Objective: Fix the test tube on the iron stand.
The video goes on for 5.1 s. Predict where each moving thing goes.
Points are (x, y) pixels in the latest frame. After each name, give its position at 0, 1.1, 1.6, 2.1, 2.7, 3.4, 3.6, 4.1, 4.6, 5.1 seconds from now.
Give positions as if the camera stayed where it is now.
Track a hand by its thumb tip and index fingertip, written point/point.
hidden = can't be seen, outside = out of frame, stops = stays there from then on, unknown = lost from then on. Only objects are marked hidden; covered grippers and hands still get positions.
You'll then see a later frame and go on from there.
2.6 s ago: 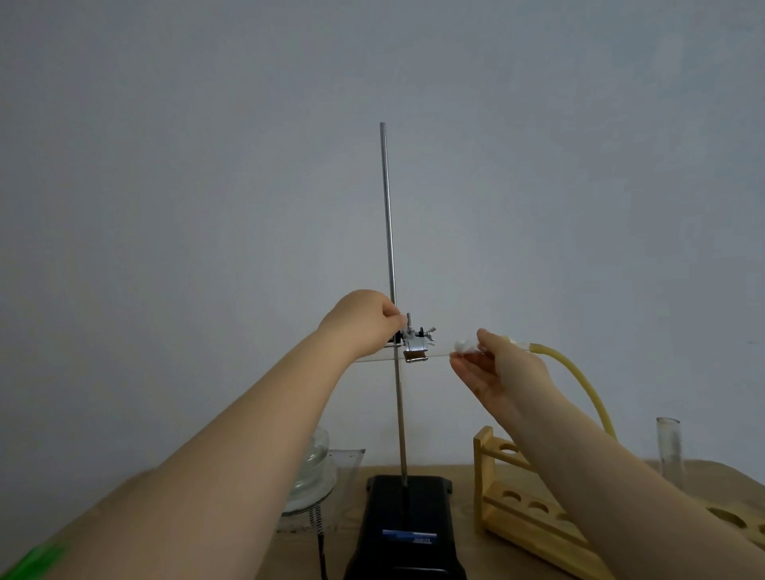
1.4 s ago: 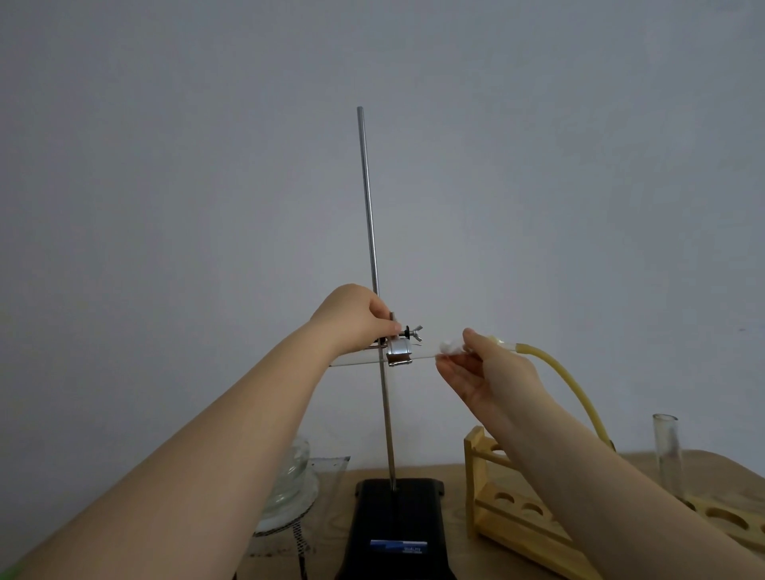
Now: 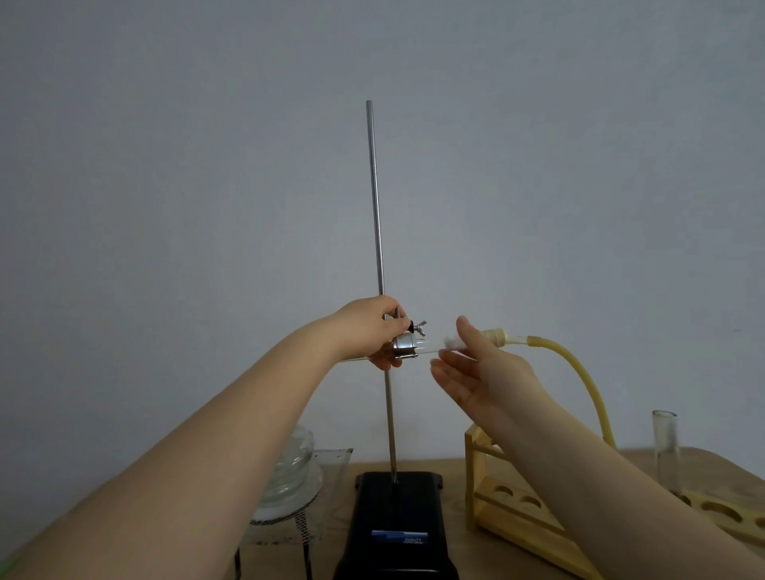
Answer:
left hand: (409, 317)/(408, 326) (396, 317)/(401, 318) (392, 320)/(407, 322) (390, 320)/(408, 323) (401, 310)/(377, 326) (396, 309)/(385, 326) (391, 312)/(385, 328) (395, 308)/(382, 314) (406, 318)/(402, 324) (407, 319)/(414, 323)
right hand: (453, 321)/(443, 343) (394, 336)/(408, 365) (394, 336)/(409, 364) (390, 340)/(408, 367) (392, 338)/(409, 367) stops

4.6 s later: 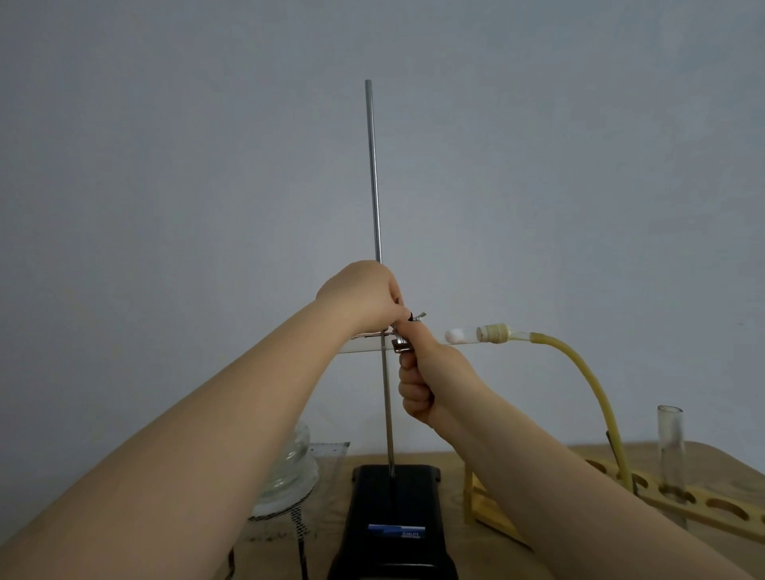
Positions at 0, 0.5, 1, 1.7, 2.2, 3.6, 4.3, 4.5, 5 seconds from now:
left hand: (405, 310)/(401, 316) (407, 310)/(414, 315) (395, 312)/(410, 314) (396, 303)/(374, 317) (397, 306)/(379, 311) (385, 305)/(378, 322) (380, 333)/(373, 341) (375, 342)/(378, 336) (394, 354)/(379, 327)
right hand: (394, 327)/(414, 360) (394, 330)/(413, 361) (397, 328)/(416, 358) (397, 329)/(418, 361) (395, 327)/(416, 360) (394, 324)/(412, 360) (413, 321)/(397, 362) (436, 319)/(419, 348) (425, 318)/(413, 347)

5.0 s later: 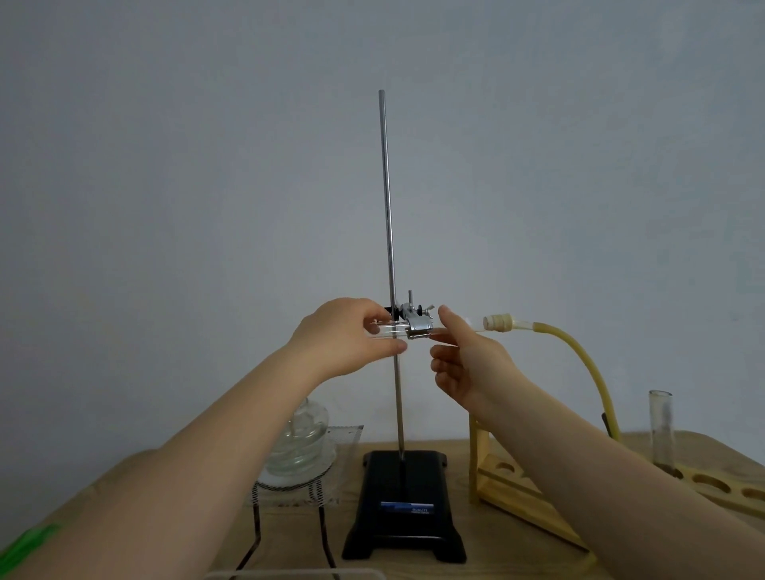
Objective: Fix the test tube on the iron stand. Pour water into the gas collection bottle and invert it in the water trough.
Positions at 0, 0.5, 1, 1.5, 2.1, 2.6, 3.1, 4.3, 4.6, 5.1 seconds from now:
glass test tube with stopper and yellow hose: (427, 328) (426, 328) (423, 329) (420, 326) (416, 309) stops
glass beaker: hidden hidden hidden hidden hidden outside outside (153, 574) (152, 557) (141, 562)
left hand: (407, 341)/(393, 317) (423, 331)/(417, 318) (413, 331)/(409, 316) (412, 332)/(412, 317) (362, 299)/(374, 292) (221, 378)/(250, 374) outside/(100, 518) outside outside outside
right hand: (435, 309)/(424, 336) (422, 315)/(415, 330) (414, 316)/(409, 331) (421, 323)/(410, 336) (407, 341)/(405, 354) (294, 430)/(297, 431) outside/(170, 540) outside/(178, 506) outside/(157, 502) outside/(128, 511)

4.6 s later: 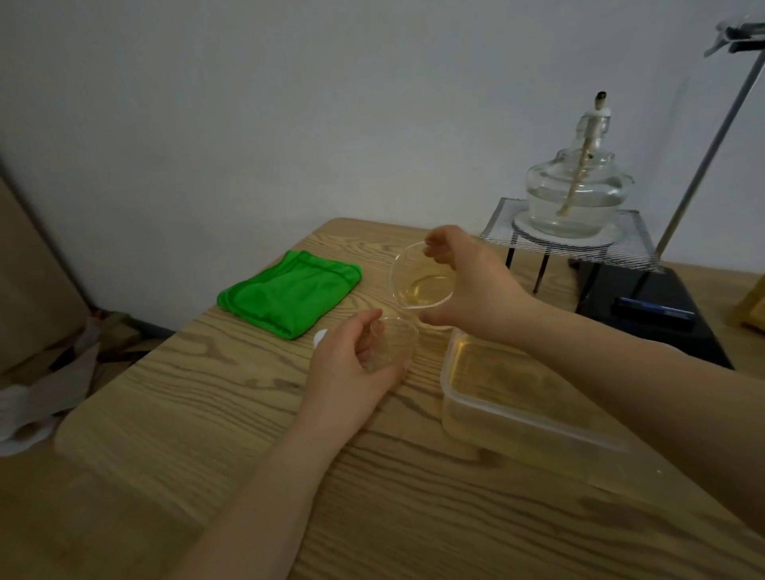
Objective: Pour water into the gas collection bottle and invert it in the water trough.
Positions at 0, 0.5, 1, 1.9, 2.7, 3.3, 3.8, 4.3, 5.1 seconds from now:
glass beaker: (427, 282) (422, 282) (420, 280) (420, 273) (415, 278) (424, 274) (424, 300) (427, 304) (448, 299)
right hand: (417, 318)/(424, 239) (422, 316)/(407, 238) (420, 309)/(399, 232) (437, 299)/(400, 227) (432, 303)/(395, 229) (409, 308)/(421, 227) (401, 307)/(440, 241) (402, 305)/(444, 251) (436, 293)/(462, 268)

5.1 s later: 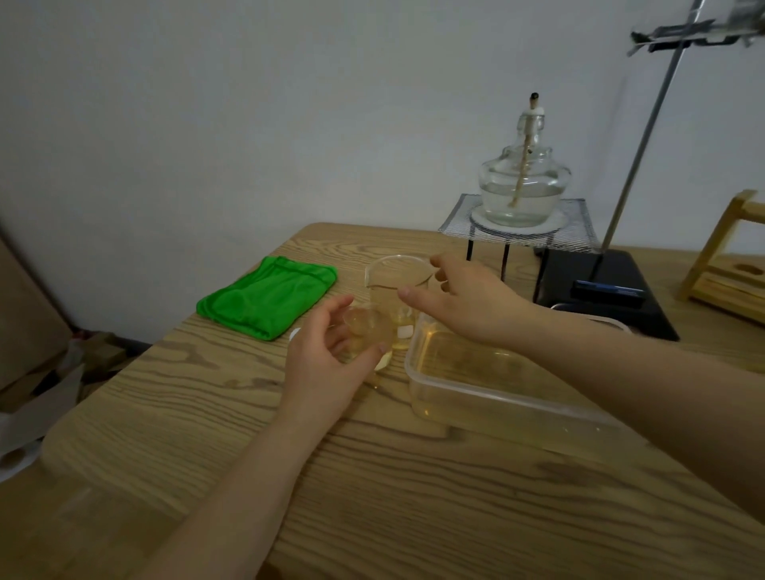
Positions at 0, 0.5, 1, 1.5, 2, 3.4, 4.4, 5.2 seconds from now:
small glass gas collection bottle: (366, 338) (389, 313) (457, 307) (484, 315) (482, 315) (481, 314) (494, 323) (496, 322)
square glass cover plate: hidden hidden hidden hidden (519, 386) (549, 320) (521, 303) (499, 290)
left hand: (387, 345)/(357, 295) (415, 321)/(378, 267) (480, 316)/(445, 251) (511, 323)/(477, 254) (508, 324)/(475, 256) (506, 327)/(474, 257) (522, 336)/(491, 261) (525, 336)/(491, 260)
right hand: (398, 285)/(424, 262) (473, 307)/(476, 297) (525, 373)/(516, 365) (526, 375)/(512, 374) (516, 385)/(527, 383) (561, 308)/(557, 296) (531, 298)/(525, 294) (502, 286)/(503, 308)

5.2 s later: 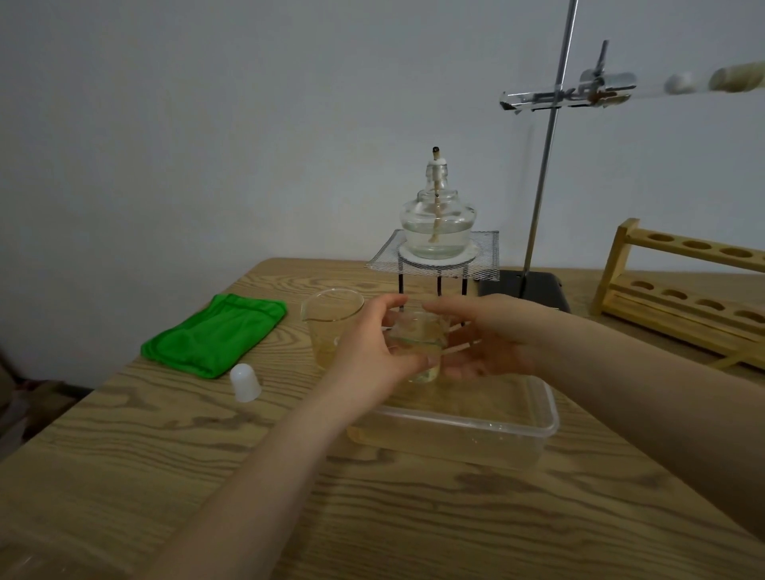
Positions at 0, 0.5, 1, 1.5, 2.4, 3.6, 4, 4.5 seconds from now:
small glass gas collection bottle: (417, 346) (417, 347) (438, 324) (433, 327) (436, 332) (434, 340) (437, 347) (436, 369)
square glass cover plate: (418, 317) (417, 322) (424, 343) (434, 360) (437, 365) (434, 373) (435, 379) (436, 399)
left hand: (440, 358)/(411, 290) (442, 356)/(409, 288) (415, 319)/(397, 283) (403, 285)/(415, 304) (431, 297)/(421, 328) (436, 306)/(419, 320) (440, 313)/(423, 325) (427, 305)/(391, 297)
right hand: (418, 313)/(425, 332) (416, 329)/(424, 343) (423, 344)/(434, 288) (445, 363)/(417, 293) (447, 366)/(421, 290) (435, 312)/(439, 345) (437, 320)/(437, 349) (427, 350)/(438, 367)

